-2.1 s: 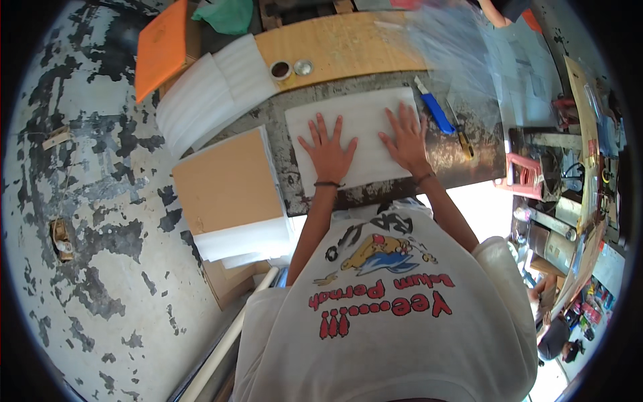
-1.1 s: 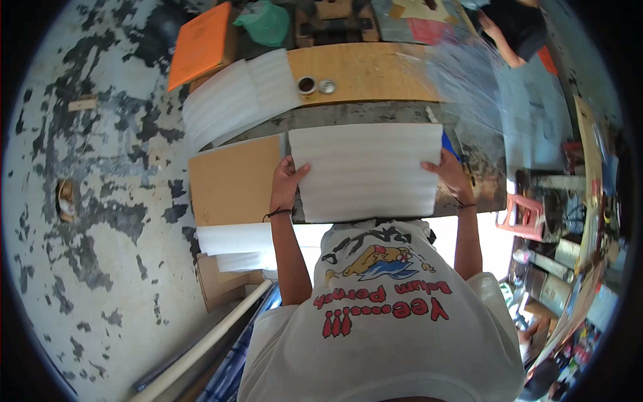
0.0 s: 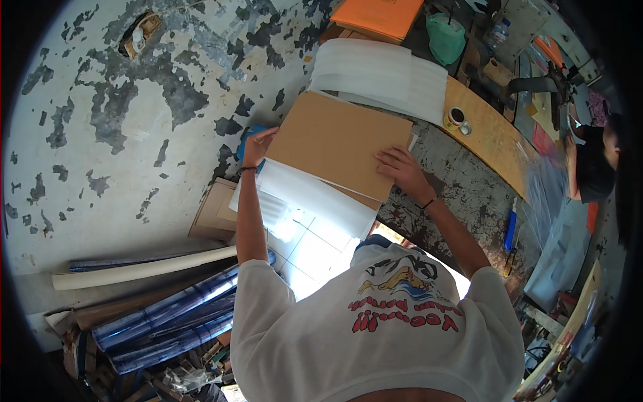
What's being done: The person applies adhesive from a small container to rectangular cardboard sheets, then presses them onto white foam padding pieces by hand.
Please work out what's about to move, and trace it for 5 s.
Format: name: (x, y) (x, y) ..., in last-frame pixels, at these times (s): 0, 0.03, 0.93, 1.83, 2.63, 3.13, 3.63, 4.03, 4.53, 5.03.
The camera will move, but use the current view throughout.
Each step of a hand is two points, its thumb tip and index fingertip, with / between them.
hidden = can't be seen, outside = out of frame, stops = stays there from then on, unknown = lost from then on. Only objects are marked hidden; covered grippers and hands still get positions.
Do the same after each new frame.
cardboard sheet backed with white foam: (340, 144) (339, 144) (348, 149) (352, 147) stops
left hand: (276, 136)/(277, 127) (275, 135)/(277, 126) (301, 134)/(299, 120) (333, 116)/(321, 102) (390, 83)/(394, 76) (503, 234)/(519, 221) (482, 322)/(488, 327) (444, 383)/(444, 381) outside outside
right hand: (389, 172)/(382, 168) (388, 173)/(382, 169) (390, 191)/(380, 183) (399, 183)/(398, 171) (470, 208)/(467, 211) (515, 243)/(507, 224) (483, 344)/(484, 318) outside/(444, 386) outside (345, 365)/(345, 361)

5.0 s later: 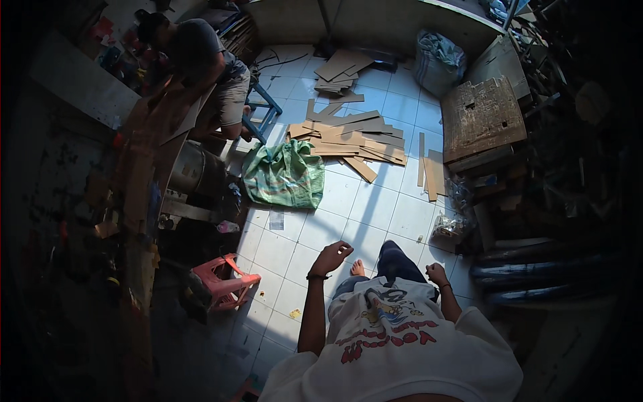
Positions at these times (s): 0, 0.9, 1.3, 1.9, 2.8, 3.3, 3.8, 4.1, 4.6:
stack of brown cardboard sheets: (186, 116) (186, 116) (186, 116) (186, 116) (192, 184) (202, 179) (188, 255) (240, 356) (337, 375)
left hand: (352, 248)/(349, 247) (373, 187)/(373, 189) (343, 125)/(343, 127) (395, 233)/(395, 233) (139, 228)/(153, 229) (156, 221)/(158, 226) (200, 311)/(201, 315) (283, 384)/(285, 389) outside
right hand: (425, 267)/(426, 271) (432, 105)/(439, 111) (399, 94)/(402, 97) (326, 133)/(328, 139) (172, 143)/(172, 156) (170, 166)/(174, 164) (171, 252)/(164, 242) (151, 313)/(163, 335) (272, 400)/outside

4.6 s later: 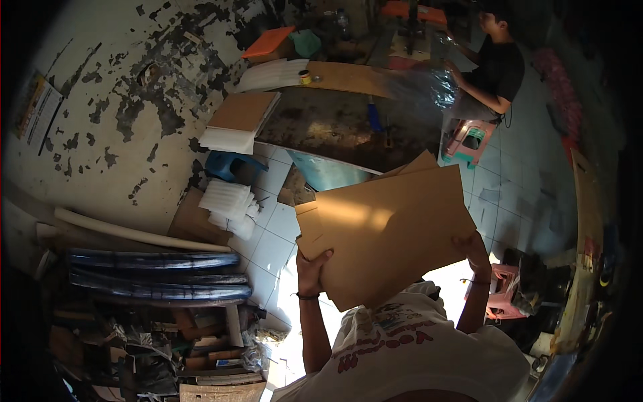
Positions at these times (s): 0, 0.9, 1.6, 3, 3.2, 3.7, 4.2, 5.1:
stack of brown cardboard sheets: (384, 233) (350, 142) (351, 159) (338, 163) (341, 162) (353, 166) (345, 178) (353, 151)
left hand: (331, 251)/(317, 235) (280, 109)/(278, 94) (283, 115)/(283, 98) (283, 114)/(287, 110) (289, 121)/(291, 111) (296, 131)/(295, 126) (282, 104)/(288, 96) (298, 114)/(299, 119)
right hand: (455, 242)/(456, 222) (373, 137)/(379, 131) (355, 139)/(371, 136) (334, 133)/(357, 118) (338, 131)/(359, 122) (353, 141)/(363, 140) (346, 133)/(363, 124) (354, 128)/(366, 129)

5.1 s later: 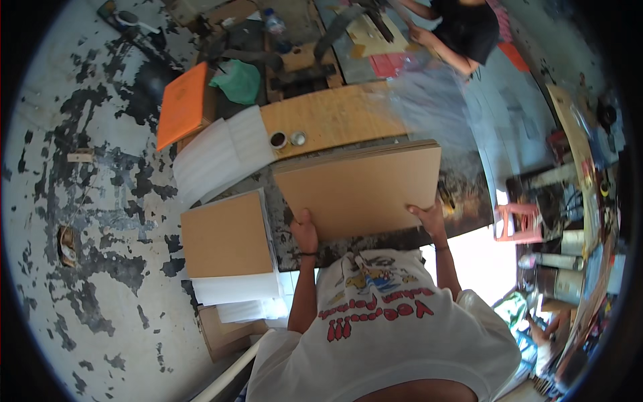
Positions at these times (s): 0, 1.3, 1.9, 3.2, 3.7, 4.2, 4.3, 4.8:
stack of brown cardboard sheets: (362, 191) (367, 129) (339, 88) (311, 81) stops
left hand: (308, 208)/(305, 208) (321, 180)/(332, 181) (286, 104)/(277, 105) (273, 99)/(268, 96) (274, 95)/(271, 96) (275, 94)/(270, 96) (274, 94)/(268, 95) (271, 101)/(259, 96)
right hand: (410, 207)/(415, 196) (440, 144)/(416, 121) (403, 97)/(405, 90) (356, 83)/(362, 78) (353, 80)/(362, 79) (355, 81)/(366, 74) stops

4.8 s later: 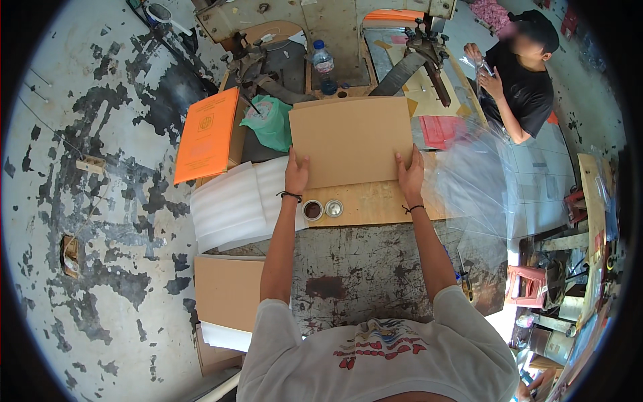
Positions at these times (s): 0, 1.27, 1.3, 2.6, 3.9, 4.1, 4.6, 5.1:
left hand: (307, 154)/(294, 143) (334, 294)/(313, 280) (333, 295)/(312, 279) (346, 312)/(322, 293) (330, 309)/(322, 307) stops
right hand: (400, 153)/(416, 145) (424, 285)/(433, 276) (423, 287)/(432, 276) (339, 241)/(342, 236) (315, 201)/(319, 199) (314, 205)/(325, 204) (315, 171)/(302, 174) (315, 143)/(270, 142)

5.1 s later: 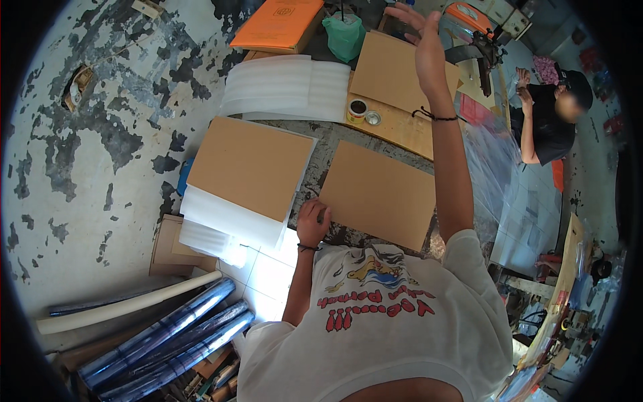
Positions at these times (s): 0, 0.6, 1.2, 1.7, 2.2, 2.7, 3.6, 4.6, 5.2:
left hand: (329, 208)/(325, 207) (318, 205)/(317, 205) stops
right hand: (436, 17)/(388, 13) (349, 176)/(350, 165) (343, 206)/(345, 189) (359, 168)/(358, 152) (354, 122)/(360, 110) (363, 101)/(363, 102) (465, 137)/(431, 104) (381, 239)/(378, 225) (418, 191)/(422, 179)

